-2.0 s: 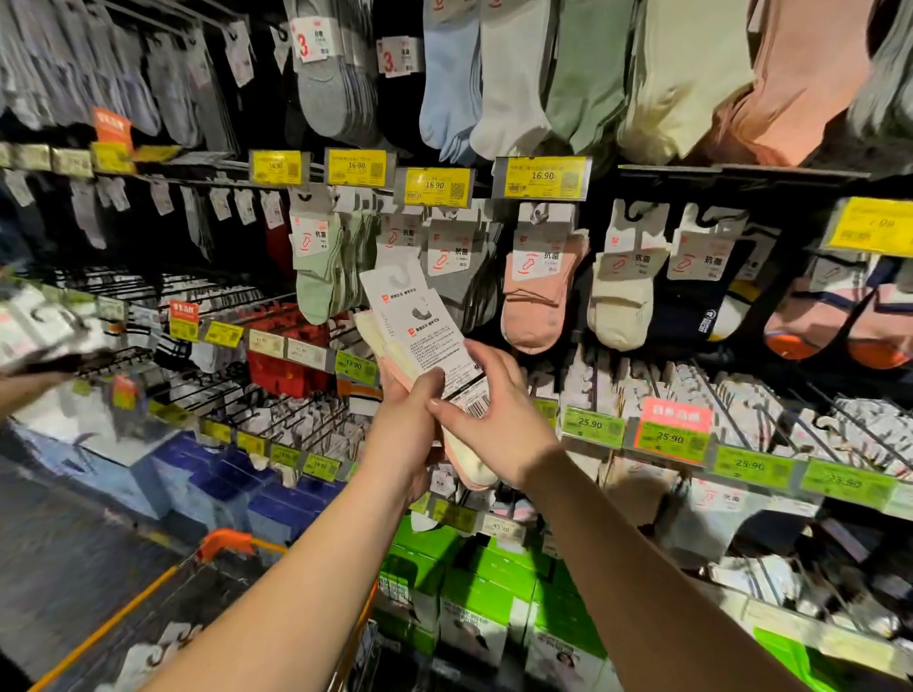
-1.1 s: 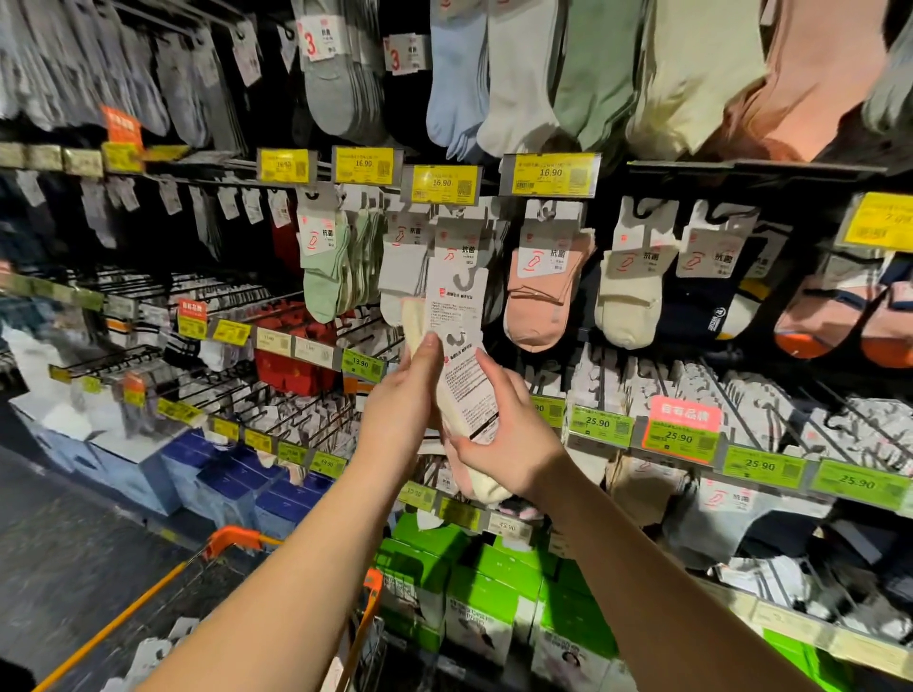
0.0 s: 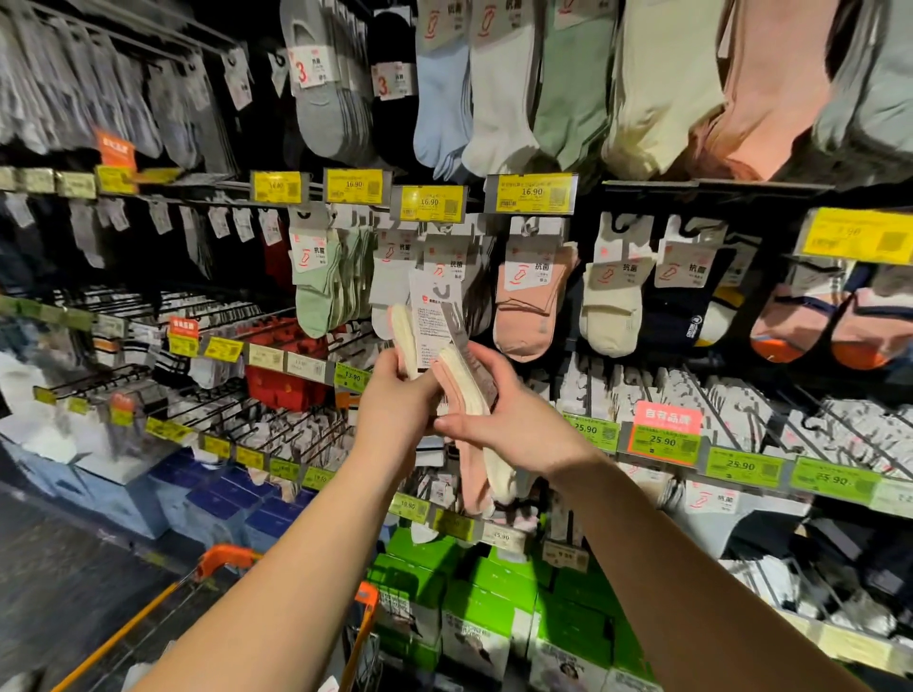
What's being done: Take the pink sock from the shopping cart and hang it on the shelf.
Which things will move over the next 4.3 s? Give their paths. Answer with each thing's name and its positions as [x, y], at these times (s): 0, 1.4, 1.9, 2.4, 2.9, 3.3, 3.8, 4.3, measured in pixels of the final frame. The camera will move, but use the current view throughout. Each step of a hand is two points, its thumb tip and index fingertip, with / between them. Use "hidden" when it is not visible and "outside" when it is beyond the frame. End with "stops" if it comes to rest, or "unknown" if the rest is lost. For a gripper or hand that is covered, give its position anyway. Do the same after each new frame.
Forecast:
pink and cream sock pack: [475, 421] [522, 317] [517, 304] [537, 290] [537, 290] hidden hidden hidden
pink and cream sock pack: [425, 350] [422, 351] [432, 347] [438, 361] [513, 344] [520, 318] [516, 310] [526, 303]
left hand: [447, 364]/[431, 351] [422, 345]/[416, 331] [431, 344]/[426, 331] [448, 348]/[429, 341] [495, 384]/[511, 364] [497, 308]/[489, 315] [492, 301]/[489, 301] [506, 300]/[498, 308]
right hand: [435, 422]/[466, 338] [536, 269]/[544, 268] [535, 262]/[563, 272] [520, 336]/[504, 338] [501, 329]/[504, 323] [516, 285]/[520, 286] [528, 273]/[532, 301] [533, 281]/[553, 320]

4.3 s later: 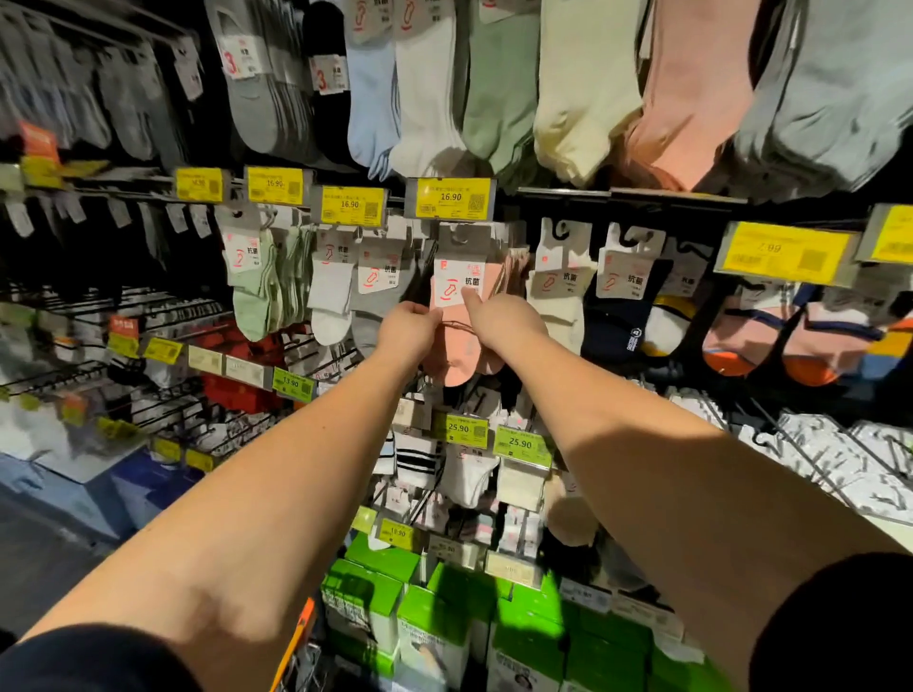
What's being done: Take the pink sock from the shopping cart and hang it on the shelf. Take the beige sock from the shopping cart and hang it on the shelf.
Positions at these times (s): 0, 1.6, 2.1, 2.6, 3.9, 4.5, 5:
left hand: [438, 308]/[432, 316] outside unknown
right hand: [466, 289]/[492, 329] outside outside outside outside outside outside

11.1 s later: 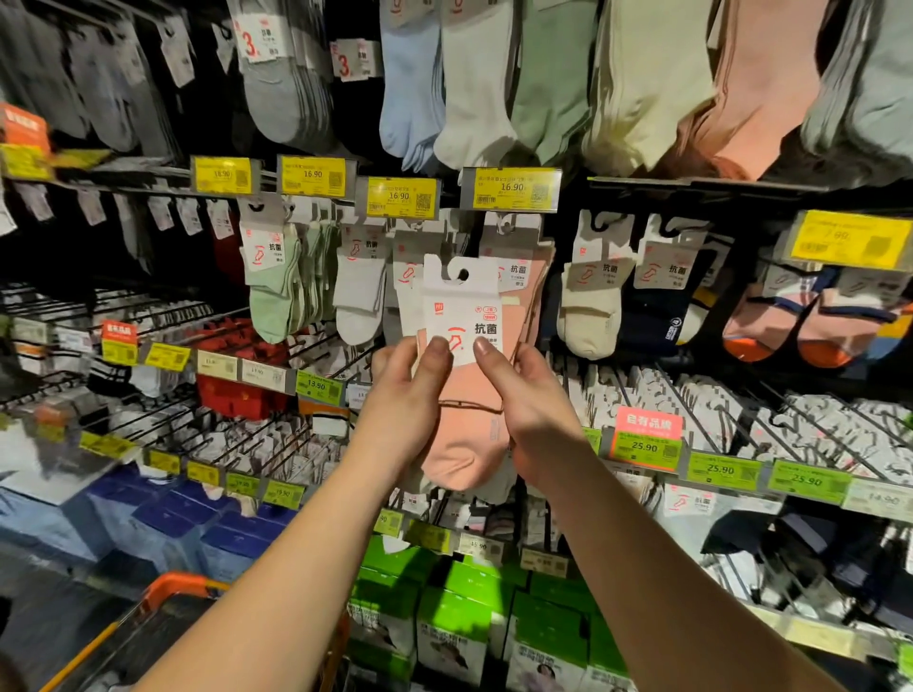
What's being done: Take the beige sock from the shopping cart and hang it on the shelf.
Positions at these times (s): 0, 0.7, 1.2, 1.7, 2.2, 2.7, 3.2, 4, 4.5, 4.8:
pink and cream sock pack: [465, 378] [506, 332] [499, 312] [500, 299] [546, 274] stops
beige sock pack: [414, 307] [405, 387] [417, 373] [431, 376] [453, 389] [535, 395] [579, 397] [621, 352] [598, 314] [594, 302]
beige sock pack: hidden [442, 405] [455, 391] [471, 398] [495, 411] [503, 378] [541, 365] [516, 372] [532, 363] [543, 366]
left hand: [428, 333]/[440, 336] [397, 353]/[391, 346] [412, 341]/[403, 331] [428, 342]/[417, 335] [453, 356]/[443, 346] [541, 389]/[500, 336] [551, 366]/[556, 339] [493, 339]/[483, 325] [508, 335]/[494, 318] [516, 333]/[504, 318]
right hand: [475, 345]/[475, 339] [525, 298]/[527, 291] [521, 270]/[532, 279] [517, 268]/[540, 282] [544, 314]/[533, 328] [546, 380]/[558, 366] [599, 380]/[582, 366] [647, 312]/[642, 303] [630, 275]/[638, 272] [617, 268]/[637, 276]

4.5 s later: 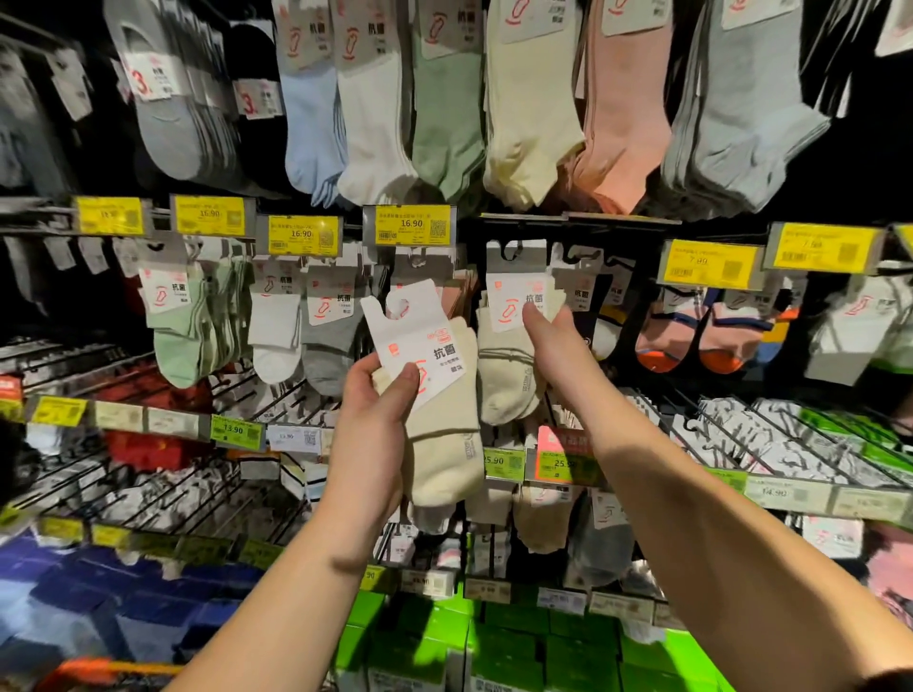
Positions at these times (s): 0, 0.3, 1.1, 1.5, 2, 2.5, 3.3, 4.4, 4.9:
beige sock pack: [511, 340] [509, 328] [519, 319] hidden hidden hidden hidden hidden hidden
beige sock pack: [432, 397] [441, 398] [467, 408] [507, 370] [511, 330] [511, 332] [510, 320] stops
left hand: [412, 368]/[400, 352] [420, 367]/[409, 352] [453, 385]/[448, 365] [497, 354]/[480, 341] [494, 309]/[479, 305] [493, 324]/[485, 318] [531, 415]/[538, 411] outside outside
right hand: [533, 302]/[544, 298] [524, 295]/[547, 300] [507, 373]/[498, 378] [522, 354]/[511, 337] [523, 299]/[519, 297] [519, 300]/[536, 316] [577, 428]/[578, 431] outside outside

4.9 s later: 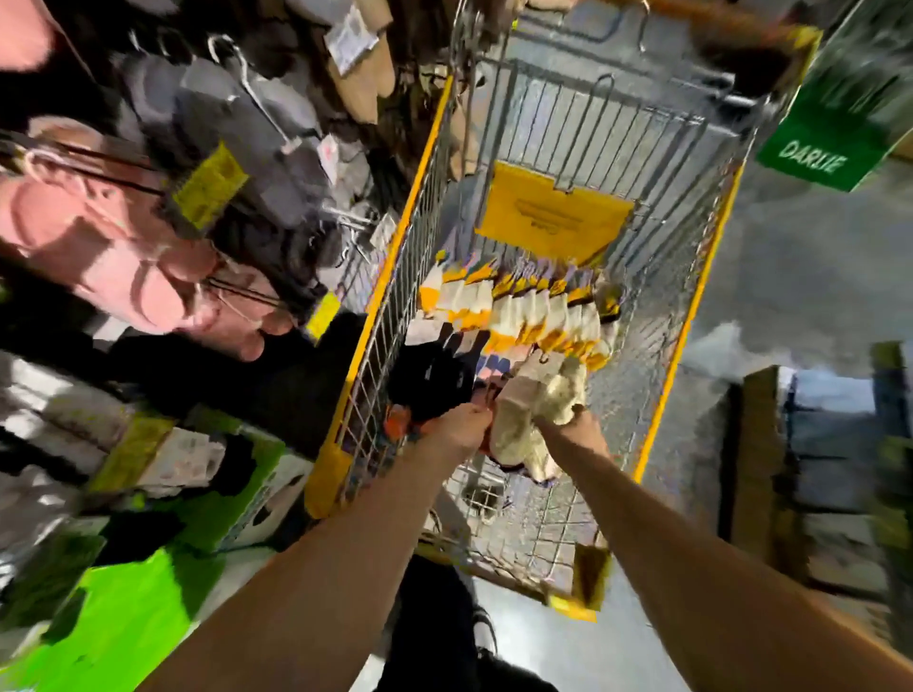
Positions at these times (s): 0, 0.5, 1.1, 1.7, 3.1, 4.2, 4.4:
beige sock pack: [525, 411] [524, 399] [523, 414] [531, 352] hidden hidden hidden
bunch of beige sock packs: [549, 428] [550, 440] [551, 444] [569, 373] hidden hidden hidden
left hand: [490, 422]/[494, 438] [512, 392]/[512, 393] [530, 401]/[526, 402] [523, 323]/[538, 345] unknown
right hand: [534, 417]/[565, 414] [530, 371]/[569, 398] [541, 400]/[550, 408] [527, 310]/[539, 325] unknown

